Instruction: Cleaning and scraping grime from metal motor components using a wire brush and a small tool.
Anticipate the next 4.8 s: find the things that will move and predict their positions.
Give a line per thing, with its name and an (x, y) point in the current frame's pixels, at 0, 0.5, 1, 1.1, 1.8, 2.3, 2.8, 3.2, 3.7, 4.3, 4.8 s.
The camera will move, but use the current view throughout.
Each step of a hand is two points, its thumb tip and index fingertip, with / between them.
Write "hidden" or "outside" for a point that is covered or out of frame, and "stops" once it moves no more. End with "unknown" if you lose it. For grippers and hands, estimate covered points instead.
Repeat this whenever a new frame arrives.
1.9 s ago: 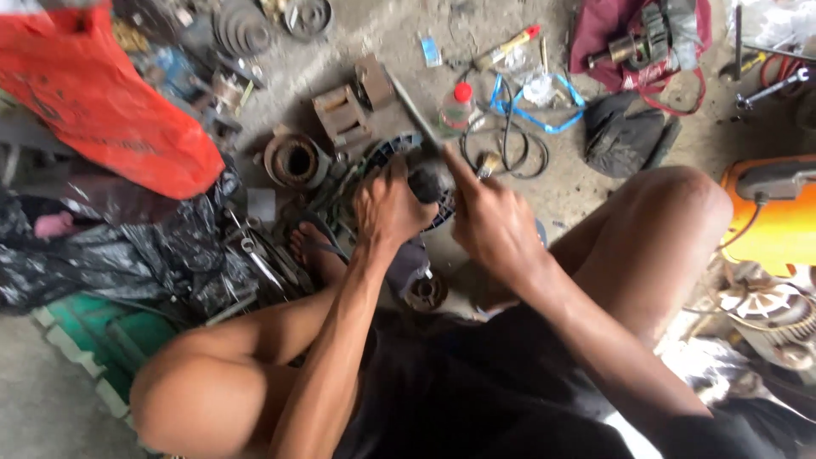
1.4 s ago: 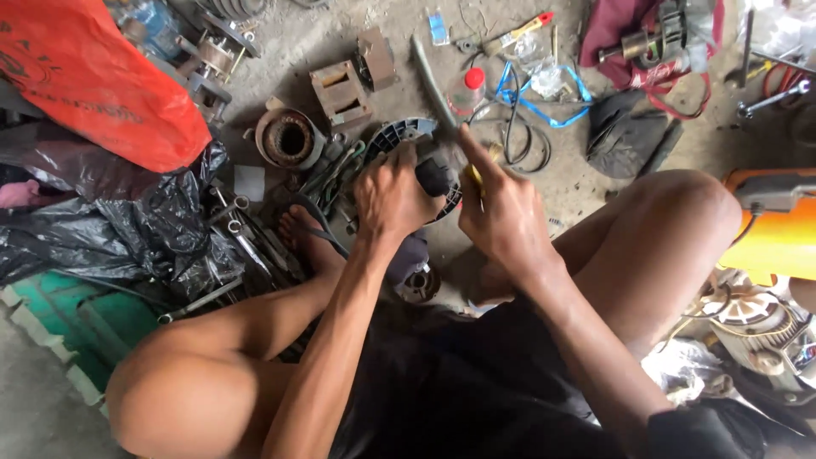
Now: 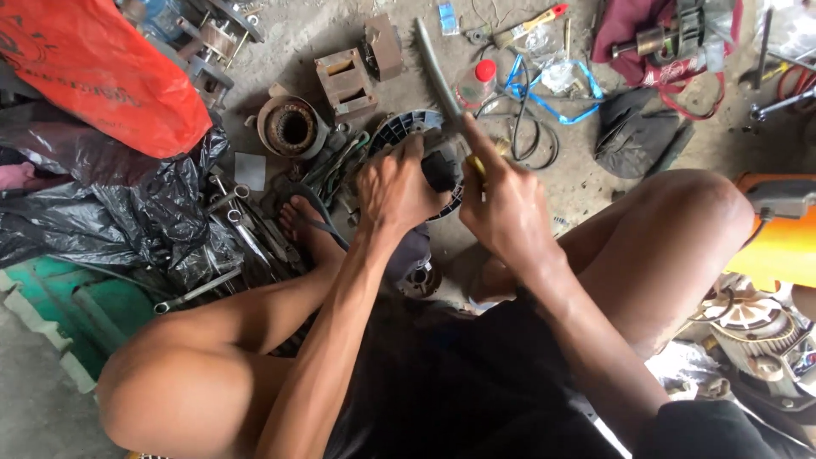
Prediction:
wire brush with yellow handle: (456, 117) (454, 125) (464, 130) (466, 145) (481, 197) (481, 198) (464, 162) (447, 149) (443, 144) (448, 173) (452, 164)
dark cylindrical motor rotor: (433, 172) (426, 180) (424, 178) (422, 176) (422, 177) (423, 171) (404, 162) (391, 155) stops
left hand: (433, 183)/(415, 142) (431, 186)/(413, 144) (431, 190)/(407, 148) (429, 197)/(405, 153) (431, 192)/(408, 152) (429, 189)/(410, 150) (415, 168)/(381, 117) (400, 171)/(386, 139) (404, 172)/(386, 128) (417, 175)/(382, 122) (411, 164)/(387, 125)
right hand: (471, 169)/(464, 118) (466, 180)/(459, 127) (473, 180)/(470, 131) (480, 196)/(479, 147) (489, 256)/(487, 203) (488, 260)/(490, 205) (479, 226)/(476, 163) (466, 218)/(463, 156) (459, 210)/(457, 147) (471, 236)/(467, 177) (470, 233)/(469, 173)

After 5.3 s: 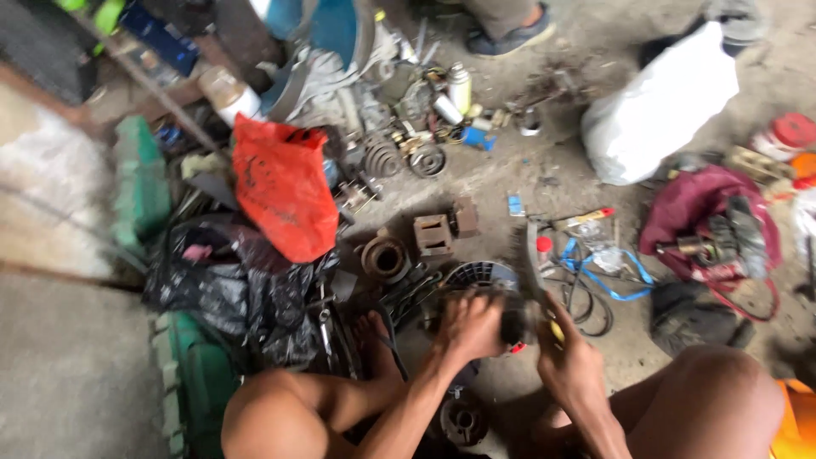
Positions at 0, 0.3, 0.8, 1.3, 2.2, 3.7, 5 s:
wire brush with yellow handle: (538, 291) (550, 333) (538, 313) (536, 306) (531, 280) (527, 275) (528, 332)
dark cylindrical motor rotor: (505, 320) (499, 320) (499, 306) (496, 302) stops
left hand: (492, 333)/(499, 292) (504, 328)/(496, 291) (502, 334)/(491, 282) (505, 329)/(489, 277) (497, 325)/(489, 293) (498, 327)/(485, 291) (499, 330)/(489, 285)
right hand: (547, 340)/(550, 298) (554, 395)/(565, 344) (544, 372)/(549, 317) (537, 367)/(543, 311) (527, 324)/(534, 282) (528, 323)/(537, 278) (531, 391)/(539, 341)

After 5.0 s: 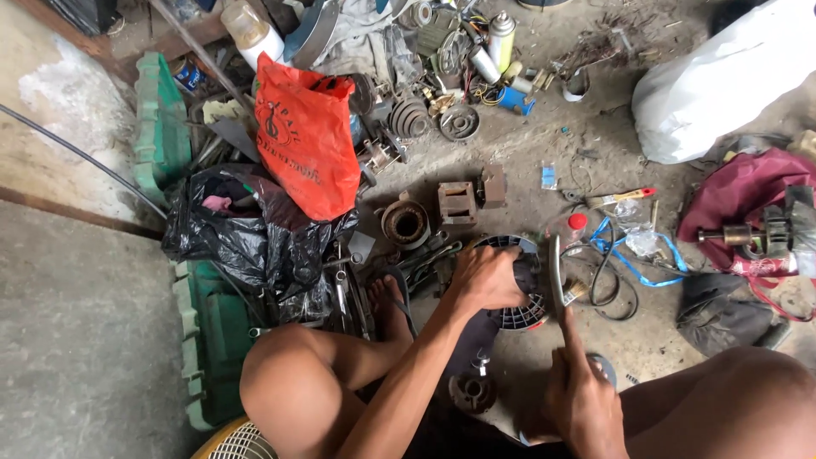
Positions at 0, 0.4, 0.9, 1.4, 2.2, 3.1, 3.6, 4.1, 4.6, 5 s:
wire brush with yellow handle: (560, 303) (568, 256) (567, 251) (570, 244) (564, 266) (558, 280) (559, 280) (564, 258) (565, 250) (557, 235)
left hand: (525, 300)/(517, 252) (526, 300)/(515, 248) (530, 300)/(515, 252) (522, 293)/(517, 244) (527, 291)/(515, 247) (526, 297)/(513, 242) (520, 299)/(512, 265) (526, 301)/(521, 269) (533, 292)/(519, 252) (529, 288)/(520, 252)
right hand: (559, 364)/(572, 313) (567, 314)/(581, 261) (569, 310)/(582, 250) (568, 296)/(584, 243) (558, 327)/(576, 275) (556, 340)/(569, 286) (555, 335)/(564, 287) (562, 309)/(568, 264) (566, 306)/(572, 258) (554, 286)/(562, 241)

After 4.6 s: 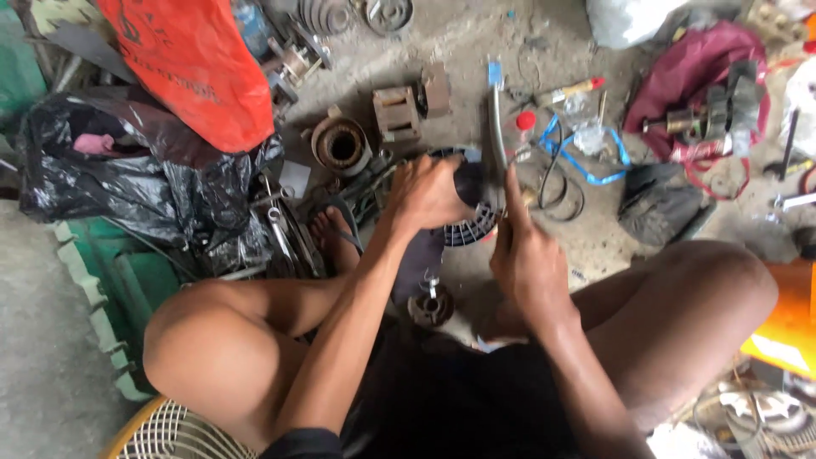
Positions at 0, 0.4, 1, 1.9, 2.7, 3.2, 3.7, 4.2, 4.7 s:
wire brush with yellow handle: (502, 163) (492, 146) (496, 145) (506, 201) (500, 161) (499, 146) (503, 147) (506, 159) (507, 171)
dark cylindrical motor rotor: (464, 185) (465, 185) (462, 188) (465, 199) (460, 189) (466, 192) (471, 194) stops
left hand: (471, 215)/(455, 170) (467, 211)/(455, 170) (461, 214)/(453, 178) (465, 212)/(449, 190) (467, 222)/(455, 179) (466, 213)/(455, 186) (469, 213)/(460, 178) (469, 215)/(460, 182) (466, 209)/(457, 189)
right hand: (505, 228)/(511, 172) (492, 207)/(498, 152) (494, 202)/(501, 149) (506, 266)/(520, 204) (498, 223)/(508, 165) (497, 205)/(513, 147) (504, 208)/(517, 150) (504, 219)/(522, 162) (508, 230)/(519, 174)

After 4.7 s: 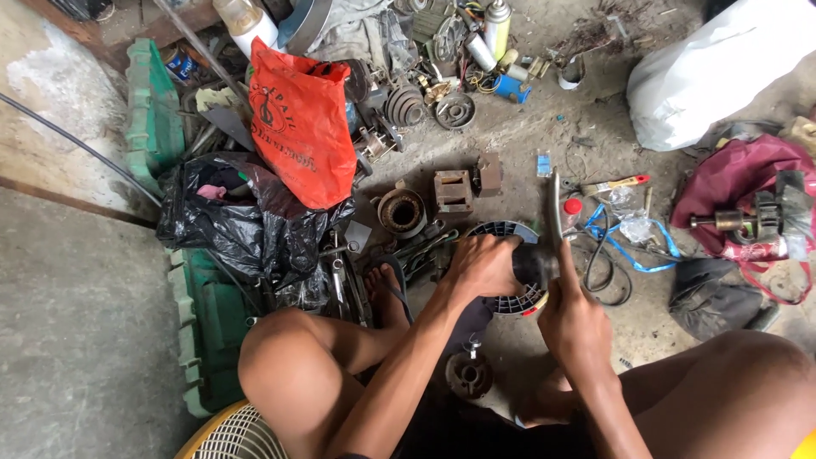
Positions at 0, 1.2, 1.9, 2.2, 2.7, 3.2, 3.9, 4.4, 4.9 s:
wire brush with yellow handle: (557, 240) (564, 232) (559, 244) (567, 262) (565, 290) (570, 294) (576, 239) (572, 244) (571, 253)
left hand: (516, 271)/(509, 253) (513, 271)/(511, 247) (516, 284)/(514, 238) (531, 278)/(520, 247) (527, 282)/(518, 254) (525, 284)/(517, 258) (527, 270)/(529, 244) (521, 279)/(524, 245) (531, 289)/(528, 246)
right hand: (555, 291)/(568, 243) (554, 282)/(579, 235) (552, 302)/(574, 250) (559, 320)/(579, 267) (561, 353)/(575, 300) (562, 355)/(581, 302) (567, 288)/(589, 240) (567, 304)/(586, 251) (566, 309)/(584, 259)

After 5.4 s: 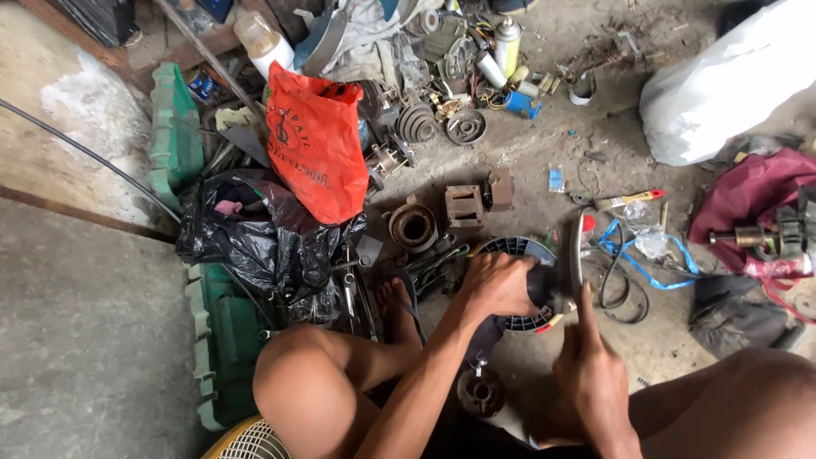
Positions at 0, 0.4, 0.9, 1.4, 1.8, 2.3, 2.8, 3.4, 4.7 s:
wire brush with yellow handle: (578, 280) (567, 309) (562, 310) (557, 293) (564, 254) (559, 246) (575, 253) (578, 261) (590, 297)
left hand: (536, 305)/(531, 262) (535, 306)/(527, 259) (530, 300)/(518, 265) (525, 305)/(518, 256) (520, 295)/(519, 258) (513, 293)/(513, 268) (527, 305)/(526, 278) (532, 306)/(530, 269) (544, 313)/(542, 274)
right hand: (571, 343)/(589, 289) (563, 367)/(576, 319) (561, 370)/(574, 320) (554, 353)/(568, 300) (561, 306)/(579, 254) (553, 295)/(571, 249) (565, 302)/(577, 257) (573, 312)/(584, 266) (581, 349)/(596, 301)

